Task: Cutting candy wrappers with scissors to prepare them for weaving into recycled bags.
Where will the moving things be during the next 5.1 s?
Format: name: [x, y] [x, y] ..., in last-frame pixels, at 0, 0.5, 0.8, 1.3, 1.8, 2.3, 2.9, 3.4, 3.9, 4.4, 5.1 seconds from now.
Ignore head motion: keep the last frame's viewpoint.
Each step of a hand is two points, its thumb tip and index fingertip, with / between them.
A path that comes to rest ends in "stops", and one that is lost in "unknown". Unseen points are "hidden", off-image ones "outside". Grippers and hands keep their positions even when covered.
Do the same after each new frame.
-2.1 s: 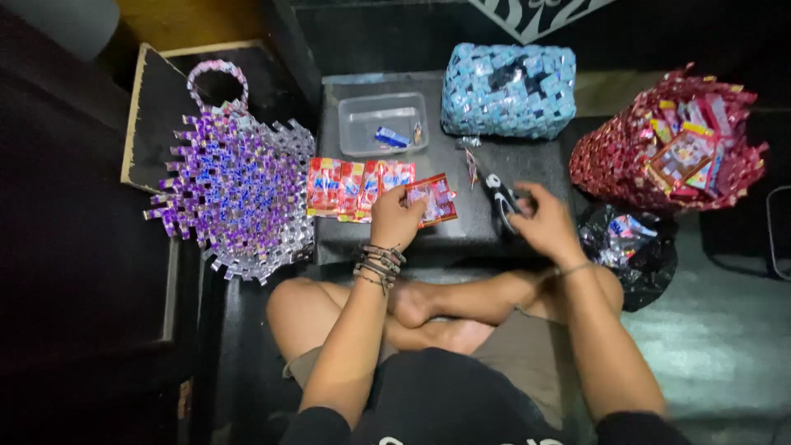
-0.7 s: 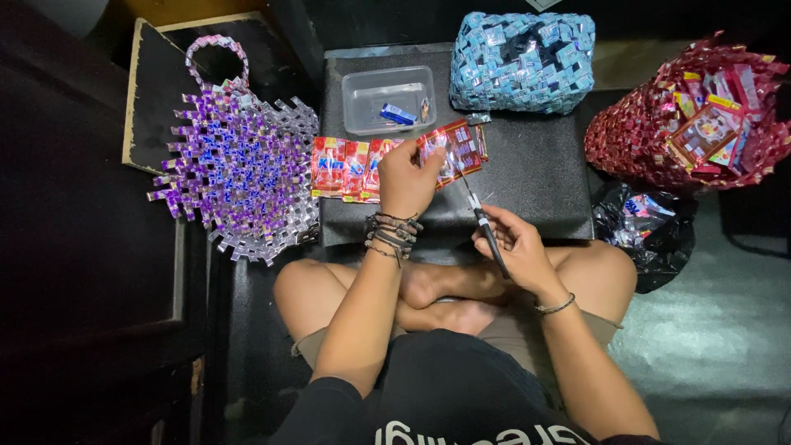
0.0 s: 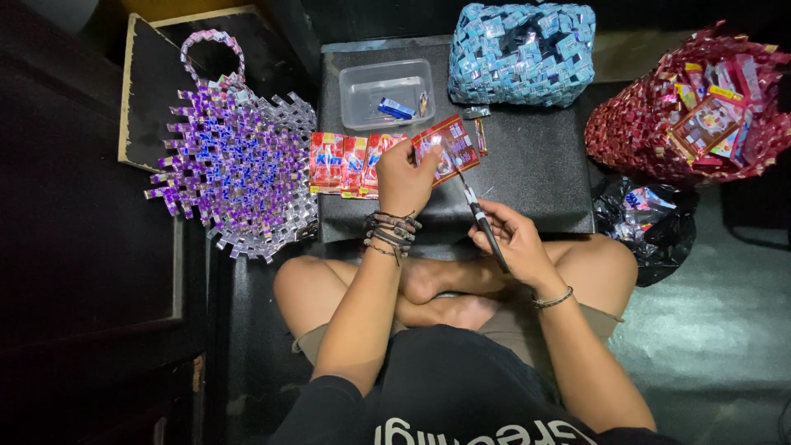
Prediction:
black and white handled scissors: [476, 210] [475, 209] [475, 210] [479, 211] [481, 210] [483, 210] [484, 207] [488, 205] [488, 203] [510, 191] [508, 179]
red-brown candy wrapper: [446, 150] [443, 151] [444, 152] [450, 157] [456, 162] [460, 166] [464, 171] [471, 173] [471, 170] [443, 167] [459, 175]
left hand: [430, 154]/[425, 157] [428, 155]/[424, 158] [431, 155]/[427, 160] [440, 160]/[437, 166] [441, 164]/[438, 169] [449, 168]/[444, 177] [453, 170]/[448, 181] [463, 172]/[457, 182] [464, 171]/[458, 179] [451, 165]/[445, 173] [448, 168]/[443, 174]
right hand: [473, 236]/[474, 204] [473, 234]/[474, 207] [474, 234]/[473, 209] [476, 233]/[476, 210] [479, 232]/[479, 209] [482, 234]/[482, 212] [482, 232]/[483, 210] [486, 229]/[487, 208] [487, 228]/[488, 207] [501, 218]/[508, 196] [478, 190]/[503, 177]

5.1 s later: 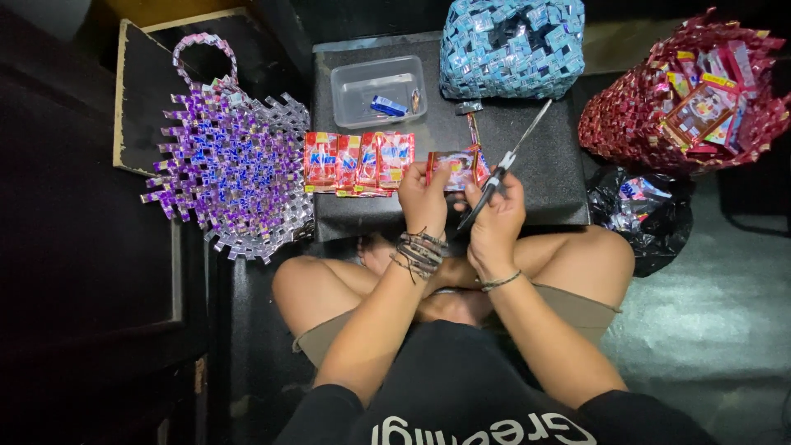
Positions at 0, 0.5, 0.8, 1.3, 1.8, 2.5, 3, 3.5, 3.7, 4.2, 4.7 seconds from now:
black and white handled scissors: [499, 173] [498, 144] [518, 124] [482, 214] [479, 207] stops
red-brown candy wrapper: [451, 171] [473, 187] [457, 161] [438, 142] [445, 152] [447, 153] [451, 158] [450, 161] [451, 161] [461, 169] [465, 170]
left hand: [440, 164]/[436, 170] [465, 184]/[458, 186] [451, 168]/[445, 179] [430, 151]/[428, 161] [439, 160]/[435, 172] [437, 163]/[436, 174] [439, 170]/[441, 177] [441, 156]/[437, 169] [440, 155]/[434, 170] [448, 159]/[442, 174] [454, 163]/[447, 176]
right hand: [470, 185]/[494, 171] [483, 176]/[500, 137] [498, 151]/[509, 125] [482, 245]/[485, 216] [475, 235]/[475, 210] stops

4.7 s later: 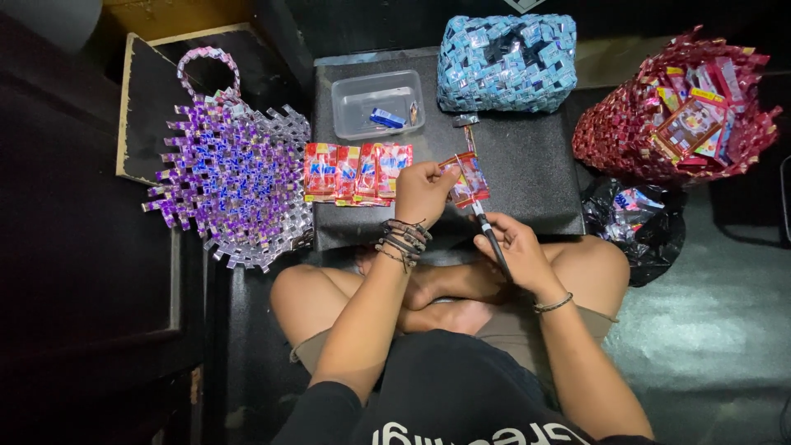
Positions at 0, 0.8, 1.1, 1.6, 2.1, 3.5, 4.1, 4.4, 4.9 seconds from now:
black and white handled scissors: [481, 215] [481, 209] [481, 206] [523, 185] [509, 173] [500, 169] stops
red-brown candy wrapper: [463, 179] [468, 182] [466, 177] [398, 174] [422, 193] [442, 185] [434, 193] stops
left hand: [453, 172]/[446, 185] [458, 175]/[450, 187] [456, 170]/[450, 183] [402, 177]/[401, 185] [410, 186]/[412, 194] [438, 179]/[432, 180] [424, 189]/[424, 183] [422, 185]/[416, 181] [432, 193]/[435, 188]
right hand: [477, 239]/[473, 222] [477, 235]/[476, 218] [475, 230]/[475, 214] [507, 207]/[536, 188] [509, 205]/[530, 175] [445, 184]/[446, 178] [432, 197]/[432, 200] [431, 196]/[431, 201] [441, 190]/[437, 199]

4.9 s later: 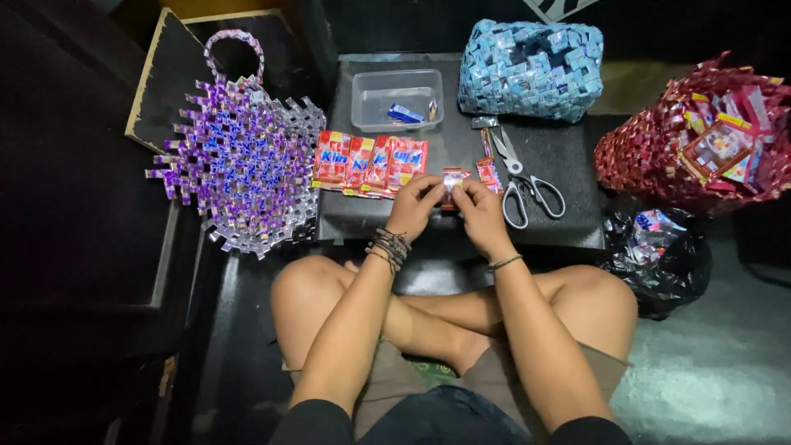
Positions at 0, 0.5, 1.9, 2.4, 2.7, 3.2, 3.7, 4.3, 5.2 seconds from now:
black and white handled scissors: [517, 172] [517, 172] [517, 172] [517, 172] [517, 173] [525, 175] [498, 204] [485, 200] [486, 201]
red-brown candy wrapper: [452, 187] [441, 181] [437, 189] [436, 189] [436, 189] [440, 189] [440, 190] [443, 195] [443, 196]
right hand: [454, 184]/[449, 193] [444, 192]/[437, 197] [610, 152]/[593, 149] [631, 143]/[618, 140] [517, 209]/[540, 188] [535, 206]/[548, 174] [507, 234]/[505, 197] [486, 226]/[483, 196] [492, 225]/[486, 199]

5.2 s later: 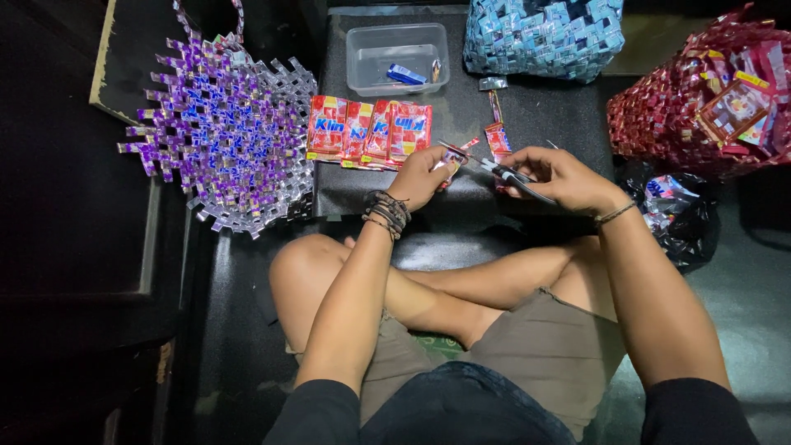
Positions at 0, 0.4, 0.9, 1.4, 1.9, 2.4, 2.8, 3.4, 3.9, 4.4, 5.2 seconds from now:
black and white handled scissors: [497, 171] [505, 168] [557, 145] [541, 145] stops
red-brown candy wrapper: [450, 166] [450, 165] [448, 157] [450, 139] [455, 126] [446, 138] [423, 164] [409, 164] [406, 166] [421, 173] [421, 174]
left hand: [450, 161]/[454, 163] [451, 163]/[457, 164] [453, 158]/[457, 152] [457, 158]/[453, 126] [449, 158]/[449, 110] [423, 156]/[423, 133] [422, 172]/[418, 153] [401, 168]/[397, 157] [401, 172]/[395, 155] [414, 175]/[418, 171] [417, 176]/[417, 179]
right hand: [504, 196]/[497, 168] [517, 192]/[512, 167] [566, 177]/[579, 138] [532, 168]/[542, 135] [454, 150]/[487, 122] [472, 133]/[486, 110] [436, 155]/[440, 124] [414, 181]/[419, 163] [415, 179]/[414, 164] [423, 175]/[427, 159] [430, 171]/[430, 178]

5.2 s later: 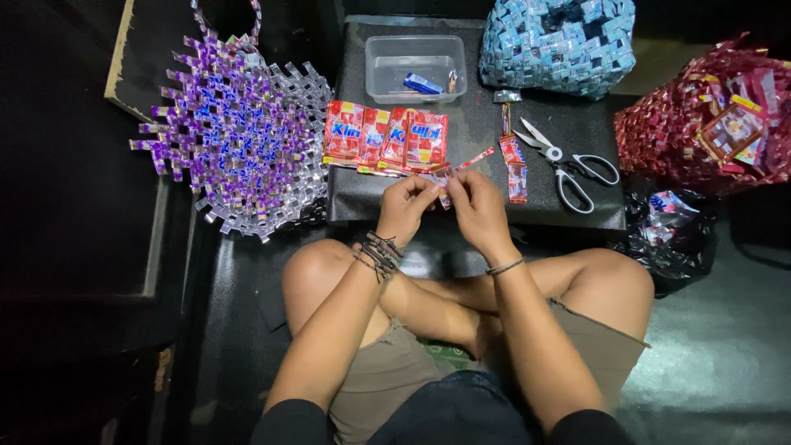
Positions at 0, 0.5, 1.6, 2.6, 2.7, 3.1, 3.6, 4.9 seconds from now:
black and white handled scissors: [557, 158] [557, 158] [557, 158] [557, 158] [561, 158] [560, 158] [499, 210] [477, 215]
red-brown candy wrapper: [440, 183] [433, 179] [439, 177] [426, 184] [426, 182] [424, 183] [430, 188] [437, 195]
left hand: [436, 185]/[435, 187] [431, 180]/[431, 187] [433, 181]/[435, 186] [428, 184]/[441, 187] [429, 185]/[441, 190] [428, 188]/[442, 186] [432, 195]/[440, 201] [437, 202]/[431, 214]
right hand: [450, 180]/[450, 187] [444, 175]/[443, 193] [458, 173]/[453, 190] [581, 190]/[586, 165] [580, 194]/[586, 168] [576, 196]/[584, 155] [512, 243]/[503, 202] [486, 242]/[481, 210]

